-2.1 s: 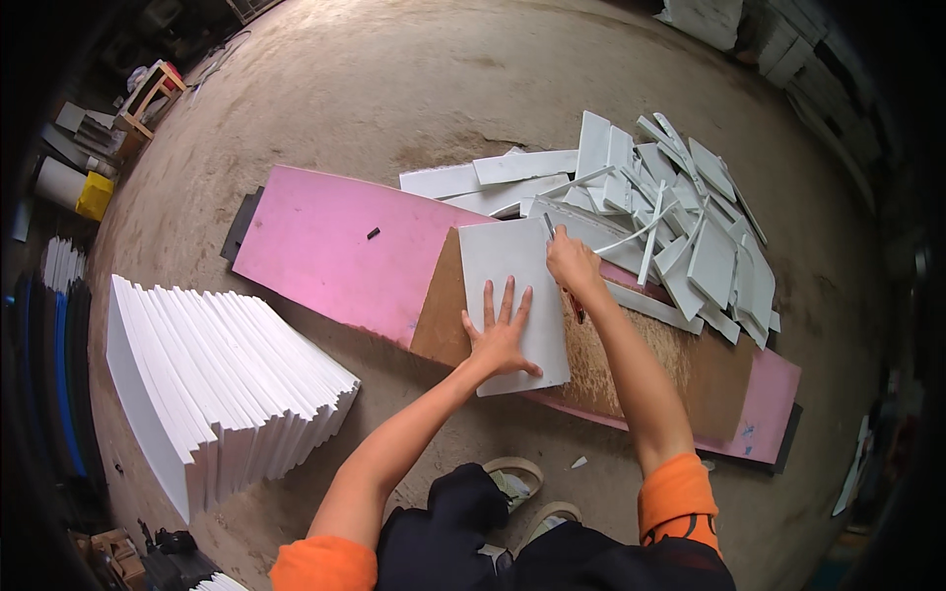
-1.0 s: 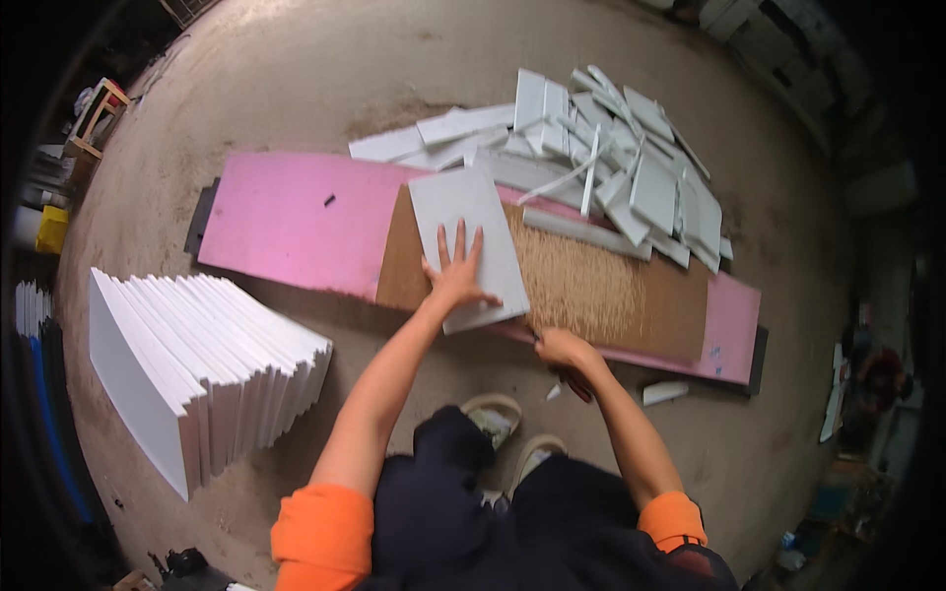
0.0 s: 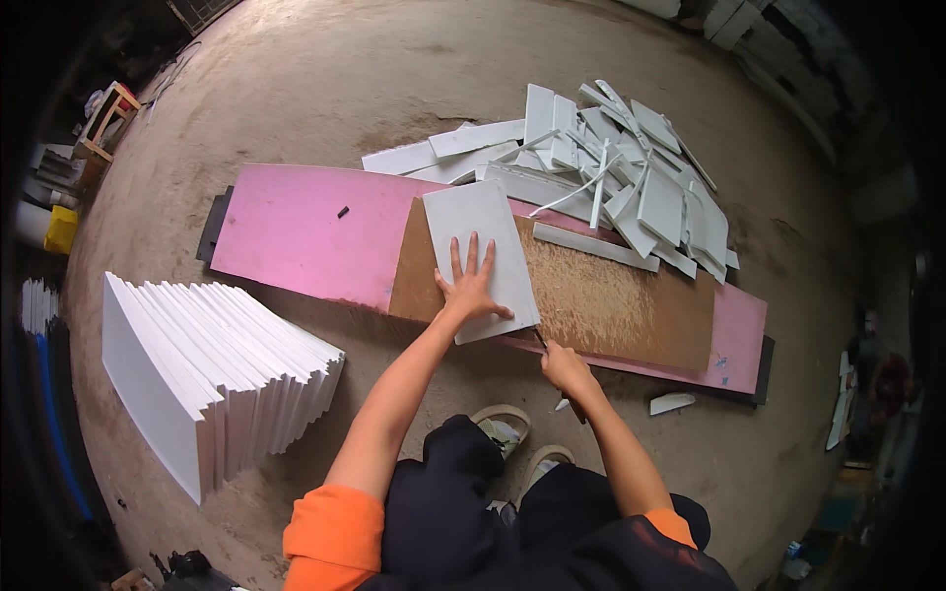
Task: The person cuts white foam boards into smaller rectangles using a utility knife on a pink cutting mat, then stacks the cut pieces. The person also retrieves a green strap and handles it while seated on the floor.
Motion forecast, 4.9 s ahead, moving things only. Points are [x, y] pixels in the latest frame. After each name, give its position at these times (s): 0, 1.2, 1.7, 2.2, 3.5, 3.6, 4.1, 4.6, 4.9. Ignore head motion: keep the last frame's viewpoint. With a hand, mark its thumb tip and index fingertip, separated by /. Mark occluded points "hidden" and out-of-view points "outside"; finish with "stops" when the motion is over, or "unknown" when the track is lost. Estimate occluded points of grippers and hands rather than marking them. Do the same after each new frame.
red utility knife: [562, 377] [625, 262] [694, 288] [654, 290] [611, 321] [612, 314] [603, 314] [590, 301] [561, 318]
white rectangular foam board: hidden [556, 235] [615, 286] [628, 279] [555, 301] [555, 300] [562, 305] [562, 303] [559, 293]
right hand: [546, 354]/[550, 353] [613, 253]/[622, 242] [686, 288]/[697, 278] [657, 288]/[660, 294] [611, 285]/[605, 287] [612, 284]/[605, 287] [596, 275]/[593, 278] [587, 284]/[583, 286] [561, 307]/[557, 309]

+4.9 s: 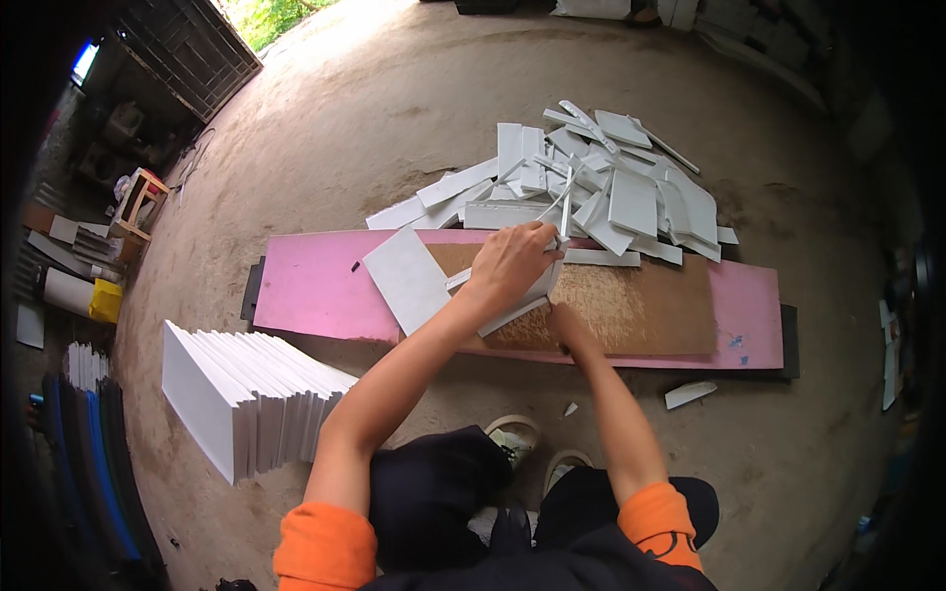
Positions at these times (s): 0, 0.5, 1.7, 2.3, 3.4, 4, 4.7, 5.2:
red utility knife: [560, 328] [590, 335] [563, 293] [580, 304] stops
white rectangular foam board: [510, 294] [514, 289] [433, 229] [187, 271] [190, 390] [190, 390] [190, 390] hidden
left hand: [558, 256]/[543, 243] [549, 242]/[532, 230] [402, 272]/[386, 264] [199, 353]/[187, 329] [261, 408]/[234, 392] [541, 353]/[547, 339] [491, 437]/[496, 424] [594, 420]/[592, 406]
right hand: [551, 316]/[551, 319] [578, 327]/[582, 332] [562, 306]/[570, 283] [260, 251]/[270, 235] [310, 296]/[316, 280] [569, 369]/[563, 357] [650, 496]/[645, 494] [763, 569]/[754, 563]

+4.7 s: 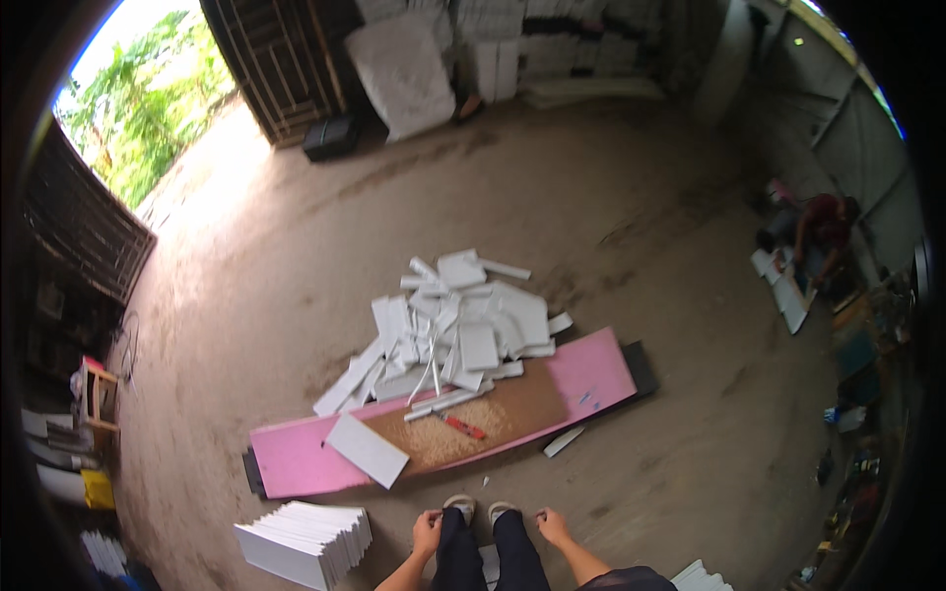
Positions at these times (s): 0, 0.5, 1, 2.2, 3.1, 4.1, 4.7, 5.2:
left hand: [440, 518]/[440, 511] [465, 508]/[466, 500] [623, 464]/[621, 456] [729, 269]/[725, 269] [687, 151]/[684, 153] [672, 92]/[670, 94] [669, 78]/[669, 80] [679, 88]/[678, 89]
right hand: [539, 517]/[538, 516] [614, 539]/[609, 536] [677, 535]/[672, 537] [770, 327]/[766, 330] [751, 188]/[748, 190] [723, 129]/[723, 132] [705, 86]/[704, 89] [691, 87]/[694, 90]

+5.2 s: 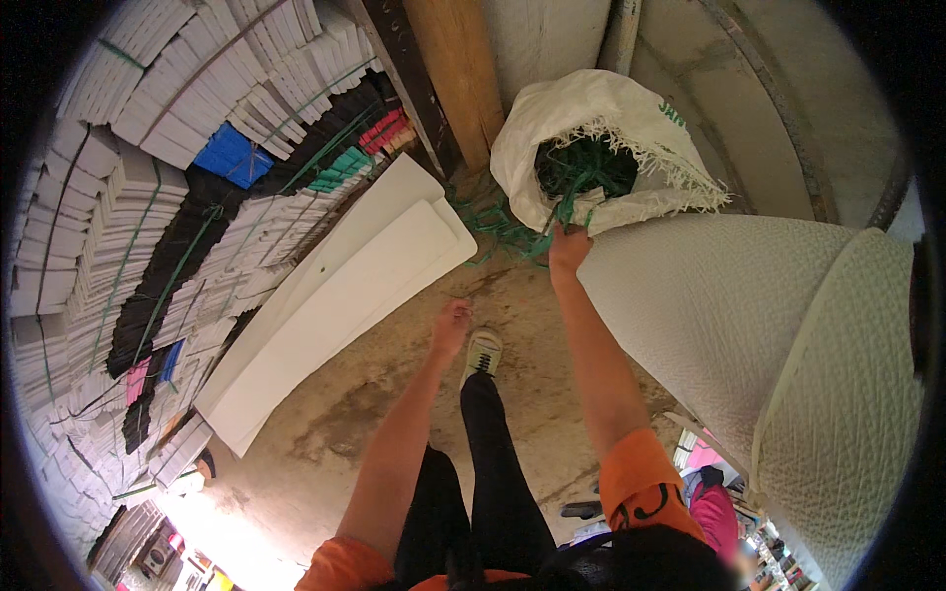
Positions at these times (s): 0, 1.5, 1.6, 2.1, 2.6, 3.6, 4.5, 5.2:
green plastic strap: [553, 225] hidden hidden hidden hidden [180, 550] outside outside
left hand: [466, 310]/[469, 304] [117, 516]/[109, 485] unknown

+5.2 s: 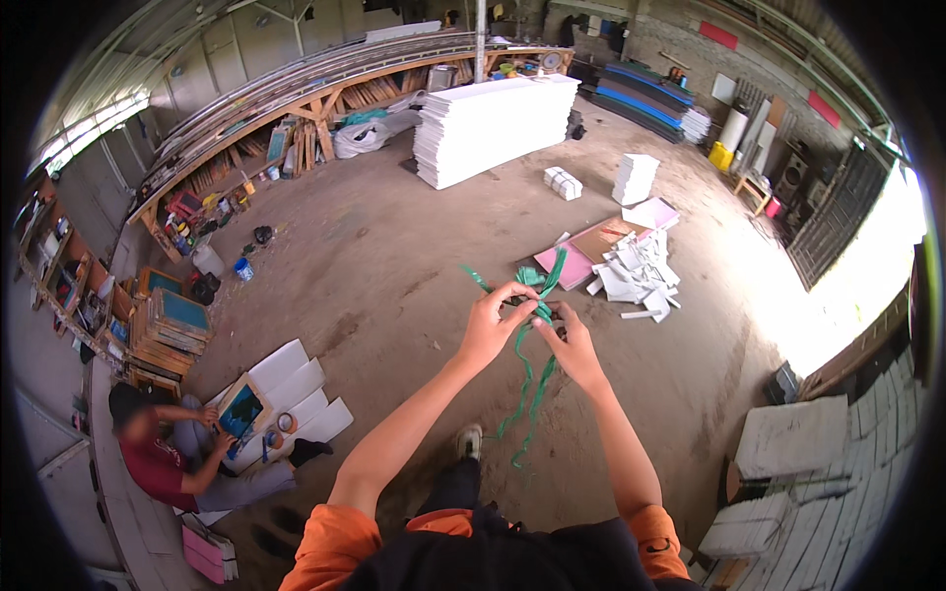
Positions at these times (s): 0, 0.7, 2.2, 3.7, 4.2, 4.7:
green plastic strap: [532, 355] [482, 167] [597, 113] [563, 187] [546, 200] [541, 199]
tied white foam bundle: [563, 183] [563, 183] [563, 183] [563, 189] [546, 205] [537, 202]
left hand: [535, 306]/[531, 294] [475, 126]/[465, 128] [584, 108]/[582, 110] [559, 177]/[563, 178] [545, 191]/[545, 194] [537, 192]/[537, 195]
right hand: [539, 321]/[545, 310] [580, 161]/[582, 167] [621, 121]/[622, 122] [569, 194]/[573, 199] [557, 213]/[561, 218] [550, 209]/[555, 212]

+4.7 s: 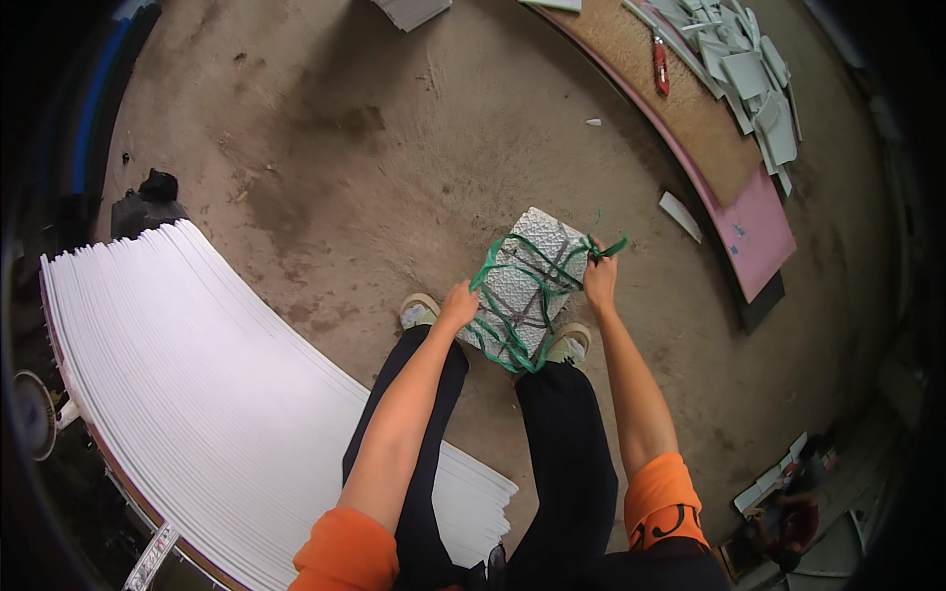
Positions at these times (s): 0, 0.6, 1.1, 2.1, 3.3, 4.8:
red utility knife: [661, 64] [661, 64] [661, 64] [653, 61] [642, 70] [697, 138]
green plastic strap: [525, 281] [578, 47] outside [561, 83] [515, 94] [522, 98]
left hand: [477, 291]/[470, 282] [374, 150]/[347, 80] outside [608, 27]/[611, 38] [581, 8]/[584, 29] [648, 74]/[642, 80]
right hand: [592, 258]/[593, 240] [798, 120]/[762, 112] outside [649, 76]/[665, 66] [596, 42]/[589, 16] [664, 85]/[665, 85]

